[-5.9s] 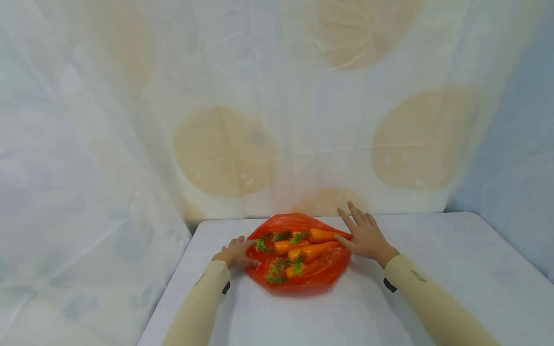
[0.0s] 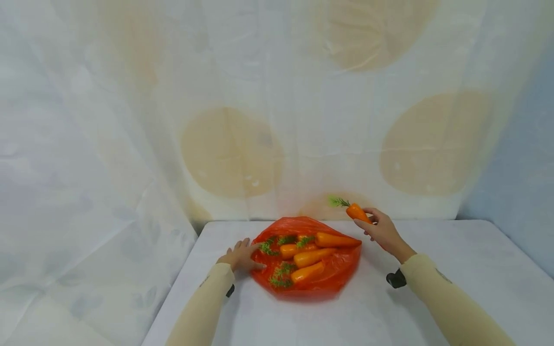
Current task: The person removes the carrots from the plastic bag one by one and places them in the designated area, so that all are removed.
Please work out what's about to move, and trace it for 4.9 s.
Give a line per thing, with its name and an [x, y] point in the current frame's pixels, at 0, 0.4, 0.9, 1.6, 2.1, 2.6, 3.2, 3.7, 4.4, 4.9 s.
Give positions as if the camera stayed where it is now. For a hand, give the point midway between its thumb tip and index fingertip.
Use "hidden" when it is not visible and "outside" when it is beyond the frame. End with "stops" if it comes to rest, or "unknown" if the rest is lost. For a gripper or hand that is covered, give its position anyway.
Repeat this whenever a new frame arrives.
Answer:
orange carrot with green top: [361, 216] [368, 222] [371, 225] [374, 230] [374, 233] [376, 233] [375, 242] stops
right hand: [357, 215] [364, 220] [370, 224] [374, 231] [375, 232] stops

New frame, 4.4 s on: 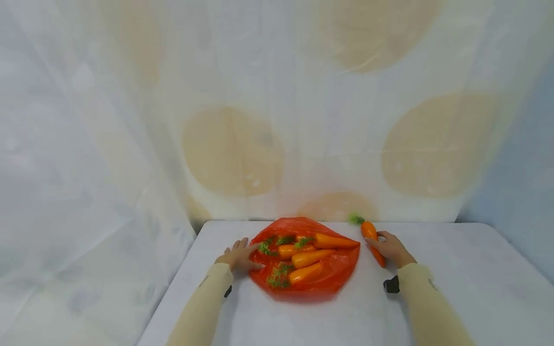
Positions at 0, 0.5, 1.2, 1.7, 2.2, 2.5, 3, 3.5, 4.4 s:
right hand: [373, 237] [374, 238] [374, 239] [374, 239] [376, 237] [376, 234] [386, 226] [384, 223] [356, 220]

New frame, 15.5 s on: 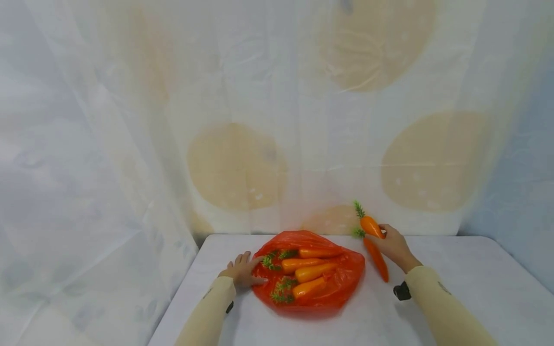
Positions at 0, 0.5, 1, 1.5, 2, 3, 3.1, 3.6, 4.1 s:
orange carrot with green top: [376, 231] [386, 236] [391, 241] [393, 247] [395, 252] [394, 255] [394, 255] [394, 259] [395, 260]
right hand: [374, 232] [385, 236] [391, 242] [392, 247] [394, 251] [393, 254] stops

